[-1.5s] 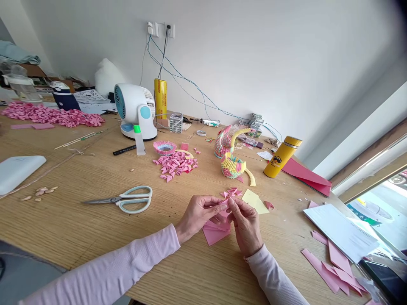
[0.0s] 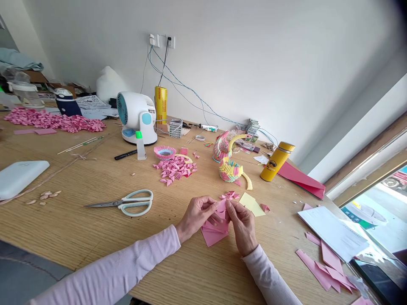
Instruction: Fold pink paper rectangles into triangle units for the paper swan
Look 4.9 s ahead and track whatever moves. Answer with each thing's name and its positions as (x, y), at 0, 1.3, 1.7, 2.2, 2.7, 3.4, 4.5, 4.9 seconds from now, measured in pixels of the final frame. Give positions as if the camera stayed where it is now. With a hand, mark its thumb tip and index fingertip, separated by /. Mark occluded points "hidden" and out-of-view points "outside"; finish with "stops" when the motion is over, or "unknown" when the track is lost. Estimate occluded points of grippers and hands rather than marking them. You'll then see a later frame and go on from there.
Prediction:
left hand: (223, 204)/(221, 208) (219, 205)/(216, 206) (212, 193)/(216, 209) (217, 201)/(215, 206) (219, 201)/(218, 209) (222, 204)/(222, 207) stops
right hand: (226, 203)/(221, 205) (225, 211)/(220, 204) (228, 211)/(218, 207) (222, 216)/(216, 211) (223, 207)/(222, 210) (223, 206)/(224, 209) (221, 208)/(222, 210) (225, 207)/(222, 202)

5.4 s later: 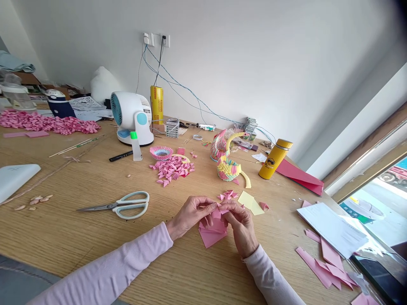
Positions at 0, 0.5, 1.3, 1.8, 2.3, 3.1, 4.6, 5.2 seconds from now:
small pink paper rectangle: (220, 209) (220, 211) (218, 211) (220, 209) (217, 205) (221, 207) (219, 203) (218, 200)
left hand: (219, 206)/(220, 210) (221, 208)/(218, 215) (219, 209)/(219, 210) (218, 207)/(219, 206) (215, 200)/(213, 201) (220, 209)/(220, 208) (217, 203)/(217, 206) (215, 202)/(214, 201)

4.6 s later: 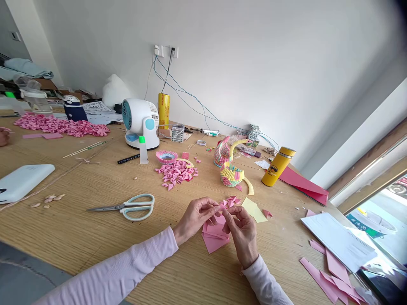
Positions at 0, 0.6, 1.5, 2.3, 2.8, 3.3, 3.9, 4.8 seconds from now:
small pink paper rectangle: (223, 208) (222, 205) (223, 215) (223, 217) (221, 216) (221, 217) (221, 215) (219, 212)
left hand: (221, 208)/(221, 211) (219, 207)/(218, 206) (225, 213)/(224, 215) (225, 215)/(225, 219) (223, 213)/(223, 217) stops

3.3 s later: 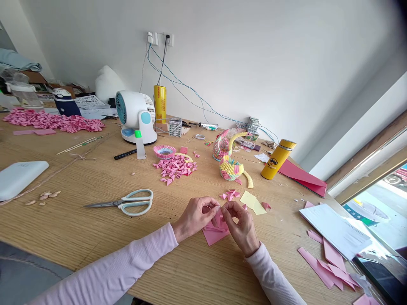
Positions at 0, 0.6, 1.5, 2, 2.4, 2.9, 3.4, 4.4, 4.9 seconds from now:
small pink paper rectangle: (220, 210) (220, 209) (218, 206) (217, 204) (215, 202) (218, 203) (218, 204) (219, 204) (221, 206)
left hand: (222, 208)/(222, 212) (222, 207)/(223, 209) (221, 206)/(222, 209) (221, 205)/(221, 209) (220, 201)/(220, 206) (219, 198)/(220, 205) (220, 200)/(221, 208) (221, 202)/(217, 202) (223, 204)/(221, 204)
right hand: (222, 209)/(223, 213) (225, 208)/(221, 211) (223, 207)/(221, 206) (225, 207)/(218, 205) (222, 209)/(215, 203) (224, 206)/(221, 199) (222, 205)/(221, 210) (222, 205)/(220, 206) (224, 205)/(223, 204)

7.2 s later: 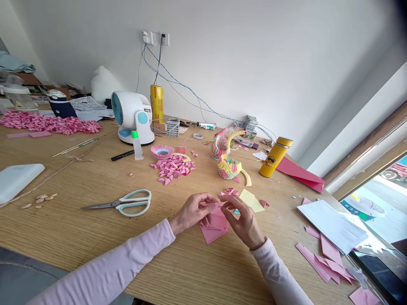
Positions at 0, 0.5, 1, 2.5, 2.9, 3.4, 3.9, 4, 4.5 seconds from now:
small pink paper rectangle: (218, 204) (214, 201) (212, 197) (212, 200) (214, 202) (215, 198) (216, 202) stops
right hand: (223, 208)/(219, 199) (222, 205)/(222, 212) (218, 207)/(214, 203) (217, 205)/(219, 196) (221, 207)/(219, 195) (220, 198)/(216, 202) (216, 202)/(215, 206) stops

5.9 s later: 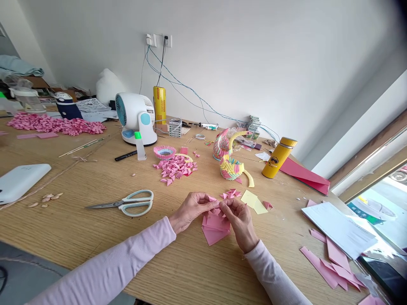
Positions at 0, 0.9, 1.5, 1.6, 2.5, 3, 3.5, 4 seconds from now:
left hand: (220, 203)/(219, 205) (221, 205)/(221, 207) (218, 204)/(218, 214) (219, 204)/(219, 214) (219, 200)/(216, 202) (220, 205)/(215, 204) (217, 205)/(221, 204) (216, 207)/(222, 203)

